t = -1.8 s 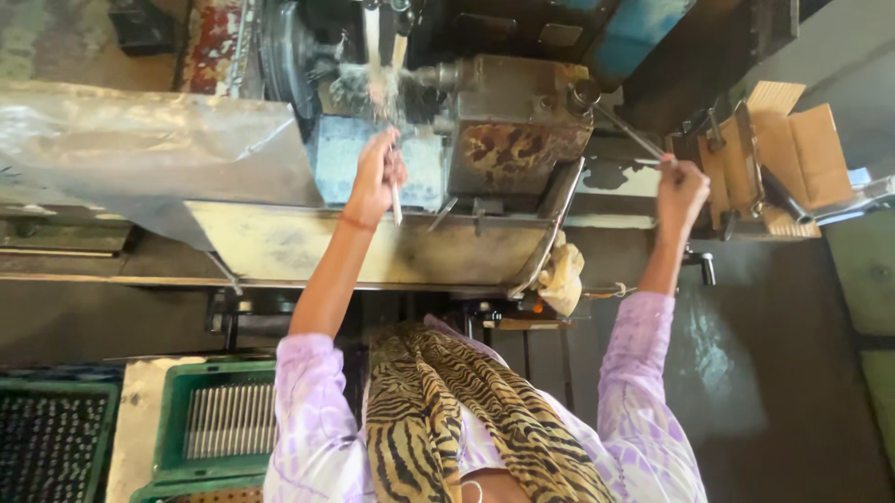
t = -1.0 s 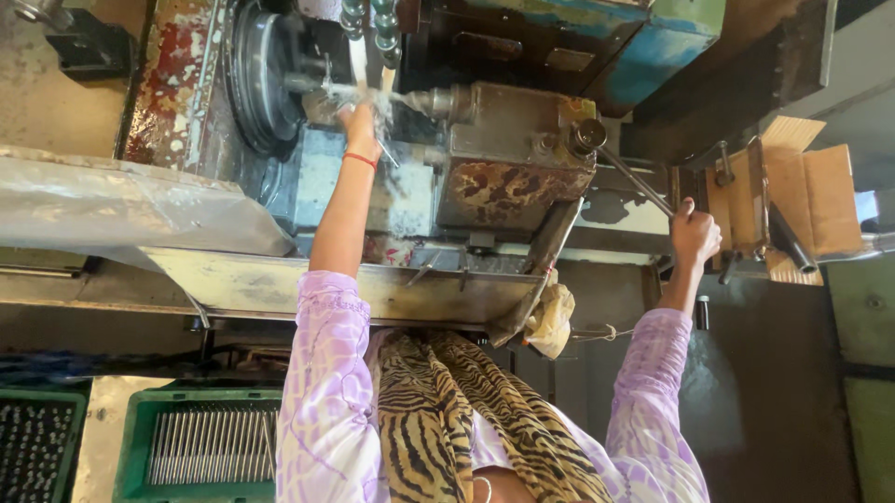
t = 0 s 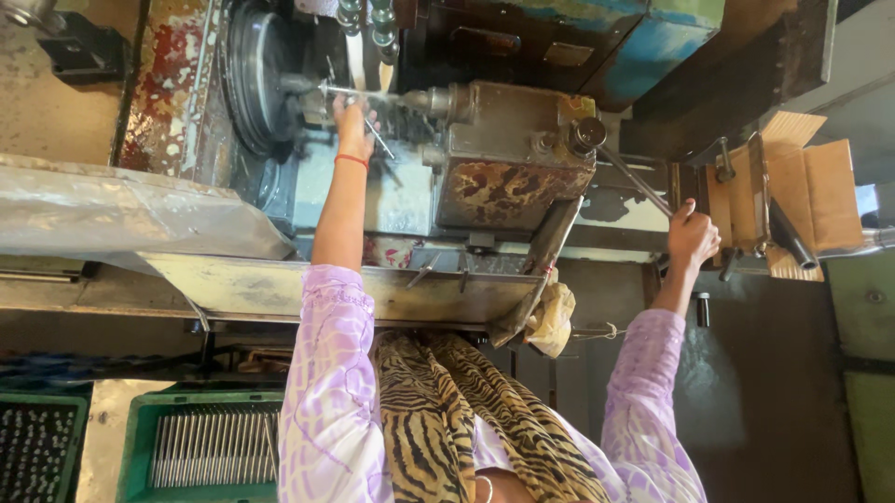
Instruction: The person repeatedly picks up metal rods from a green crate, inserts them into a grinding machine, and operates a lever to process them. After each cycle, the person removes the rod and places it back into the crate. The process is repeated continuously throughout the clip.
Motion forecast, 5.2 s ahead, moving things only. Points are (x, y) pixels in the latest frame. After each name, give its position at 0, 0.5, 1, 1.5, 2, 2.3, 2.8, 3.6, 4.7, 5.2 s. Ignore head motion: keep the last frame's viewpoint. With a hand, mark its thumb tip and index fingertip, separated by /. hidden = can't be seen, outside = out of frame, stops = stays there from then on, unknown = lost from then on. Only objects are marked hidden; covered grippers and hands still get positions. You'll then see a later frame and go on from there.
long steel lever: (639, 184) (640, 182) (641, 180) (642, 180) (638, 182) (638, 181) (657, 197) stops
steel rod: (375, 136) (378, 112) (385, 96) (363, 100) (363, 102) (361, 95) (361, 92) (361, 92) hidden hidden
steel rod: (361, 92) (373, 113) (377, 101) (356, 107) (356, 110) (354, 105) (355, 115) (249, 341) (198, 475) (197, 499)
ring-shaped metal clamp with screw: hidden (348, 81) (352, 77) (328, 88) (327, 91) (325, 87) (322, 87) (322, 87) hidden hidden
ring-shaped metal clamp with screw: (326, 85) (339, 82) (341, 81) (316, 96) (318, 102) (317, 99) (313, 100) (245, 348) (182, 502) outside
left hand: (363, 80)/(347, 71) (378, 62)/(359, 62) (382, 70)/(355, 64) (355, 74)/(327, 73) (357, 81)/(325, 79) (354, 74)/(319, 75) (342, 65)/(322, 71) (263, 337)/(248, 343) (196, 473)/(203, 496) (184, 495)/outside
right hand: (691, 189)/(684, 215) (698, 185)/(692, 211) (699, 184)/(692, 210) (699, 182)/(690, 208) (690, 192)/(682, 213) (690, 191)/(683, 214) (719, 234)/(691, 243) (519, 349)/(513, 355) (224, 467)/(229, 476) (206, 491)/(200, 488)

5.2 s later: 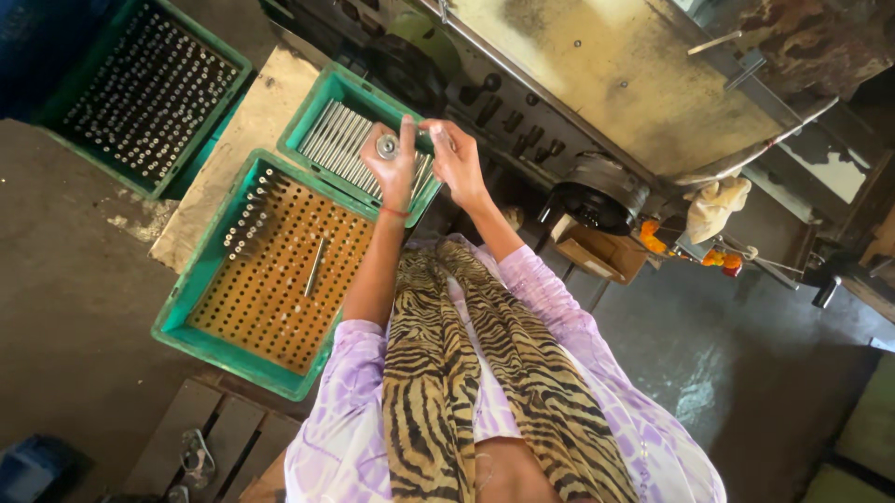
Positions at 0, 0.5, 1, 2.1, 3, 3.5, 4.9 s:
steel rod: (387, 147) (435, 159) hidden hidden hidden hidden hidden
steel rod: (315, 267) (315, 267) (315, 262) (459, 154) (499, 169) (524, 179) (544, 200)
ring-shaped metal clamp with screw: (389, 145) (484, 90) (537, 176) (477, 137) (487, 163) (504, 173) (516, 191)
left hand: (410, 117)/(403, 145) (443, 163)/(434, 149) (328, 241)/(324, 241) (458, 149)/(461, 162) (508, 173)/(498, 155) (533, 183)/(524, 174) (540, 195)/(533, 190)
right hand: (432, 123)/(418, 124) (520, 110)/(518, 103) (556, 193)/(557, 186) (511, 153)/(506, 145) (540, 169)/(515, 188) (533, 198)/(540, 191) (539, 248)/(544, 252)

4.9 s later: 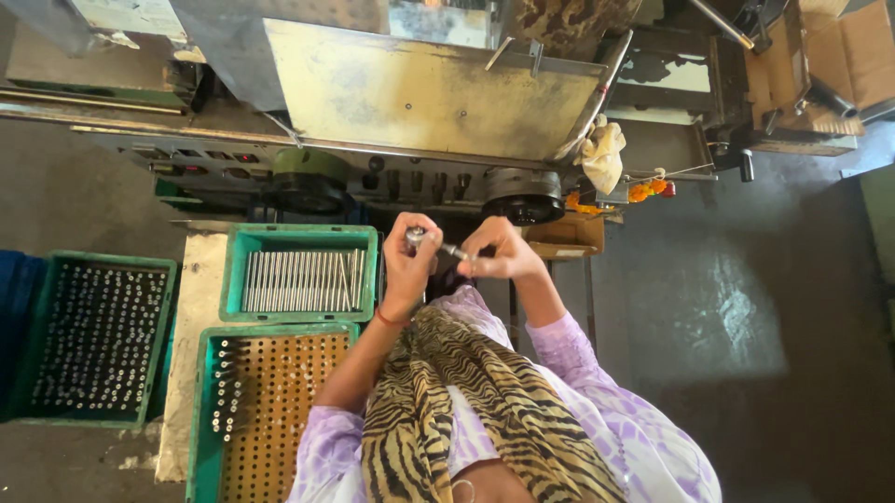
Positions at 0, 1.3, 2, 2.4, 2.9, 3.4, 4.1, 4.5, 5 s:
long steel lever: (720, 21) (720, 21) (720, 21) (720, 21) (687, 6) (682, 13) (687, 1) stops
steel rod: (414, 239) (370, 271) (406, 135) outside outside outside outside outside outside
ring-shaped metal clamp with screw: (418, 238) (351, 248) (397, 86) hidden hidden hidden outside outside outside
left hand: (437, 230)/(430, 229) (344, 228)/(350, 245) (405, 76)/(400, 75) outside outside outside outside outside outside
right hand: (464, 270)/(473, 271) (456, 240)/(469, 243) (592, 146)/(599, 151) (724, 64)/(709, 61) outside/(729, 25) (733, 8)/(727, 40) outside/(733, 27) stops

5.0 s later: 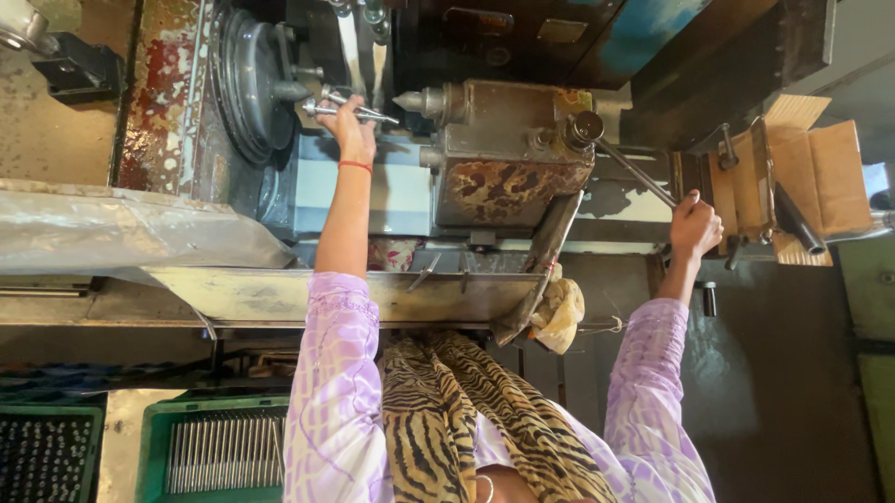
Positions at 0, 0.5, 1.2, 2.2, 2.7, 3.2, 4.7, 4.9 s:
long steel lever: (638, 175) (639, 174) (645, 182) (663, 193) stops
steel rod: (351, 113) (339, 109) (338, 109) (244, 364) (197, 487) outside hidden outside
ring-shaped metal clamp with screw: (310, 108) (303, 109) (302, 109) (253, 342) (210, 459) (201, 502) (347, 416) (347, 419)
left hand: (356, 84)/(318, 81) (348, 82)/(305, 80) (347, 79)/(303, 77) (271, 337)/(250, 341) (221, 423)/(222, 451) (210, 463)/(216, 492) outside outside
right hand: (696, 178)/(688, 198) (694, 179)/(687, 197) (692, 206)/(693, 213) (552, 350)/(545, 350) (239, 440)/(245, 451) (216, 477)/(210, 479) (371, 412)/(372, 402) (371, 416)/(371, 406)

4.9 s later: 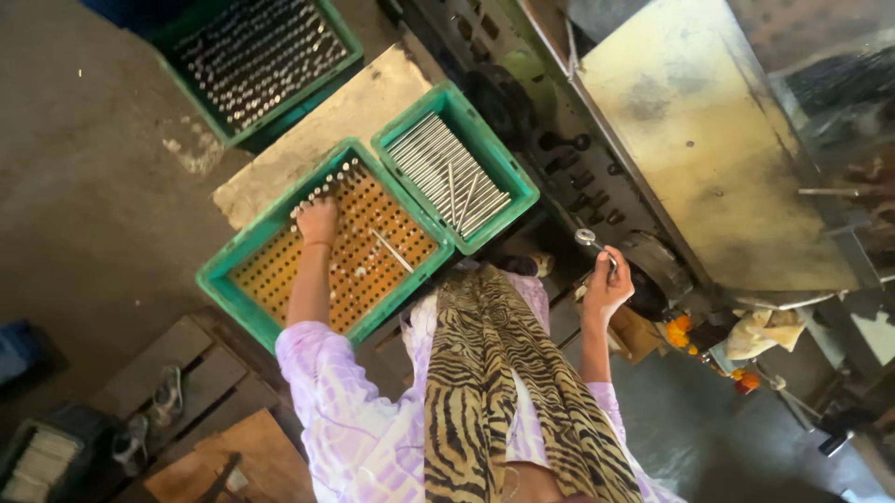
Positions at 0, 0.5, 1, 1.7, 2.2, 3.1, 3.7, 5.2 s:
steel rod: hidden hidden (357, 199) (480, 217) (561, 266) (592, 265) (610, 276) (578, 298)
ring-shaped metal clamp with screw: (586, 238) (571, 242) (571, 244) (587, 264) (594, 234) (590, 258) (611, 274) (615, 270)
left hand: (335, 193)/(328, 196) (336, 199)/(332, 204) (334, 163)/(341, 172) (499, 223)/(481, 210) (592, 255)/(605, 225) (606, 283)/(605, 263) (632, 295)/(627, 282) (631, 276)/(623, 272)
right hand: (602, 253)/(604, 248) (584, 258)/(588, 251) (581, 261)/(586, 254) (595, 284)/(600, 277) (610, 272)/(614, 261) (613, 279)/(595, 284) (622, 313)/(628, 299) (612, 312)/(618, 319)

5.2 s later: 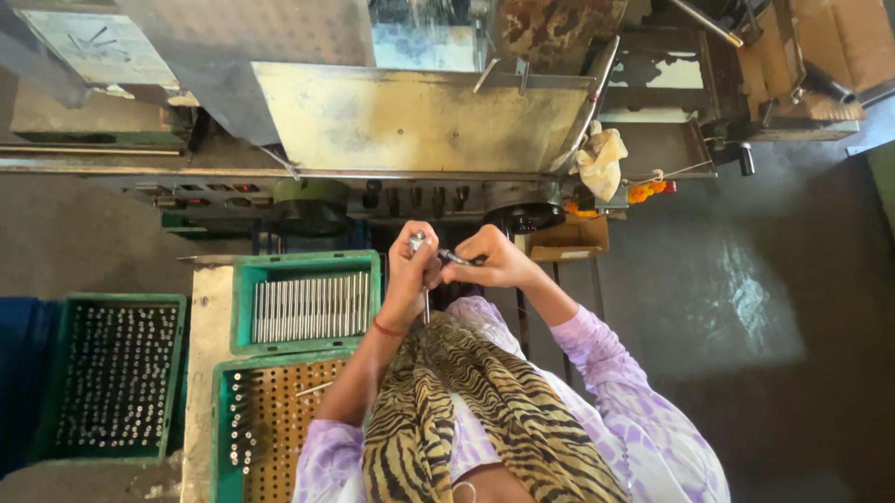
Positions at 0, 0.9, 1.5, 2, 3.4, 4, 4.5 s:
long steel lever: (710, 21) outside outside outside (671, 4) (684, 10) (684, 10)
steel rod: hidden outside outside outside outside outside (400, 76)
steel rod: (424, 286) (433, 26) outside outside outside stops
ring-shaped metal clamp with screw: (420, 245) outside hidden hidden outside outside outside
ring-shaped metal clamp with screw: hidden hidden hidden outside outside outside (388, 50)
left hand: (434, 237)/(429, 239) outside outside outside outside outside (409, 51)/(407, 67)
right hand: (447, 271)/(462, 269) outside outside/(720, 16) (724, 6)/(718, 31) (719, 12)/(717, 37) (709, 89)/(701, 108) (617, 182)/(616, 194)

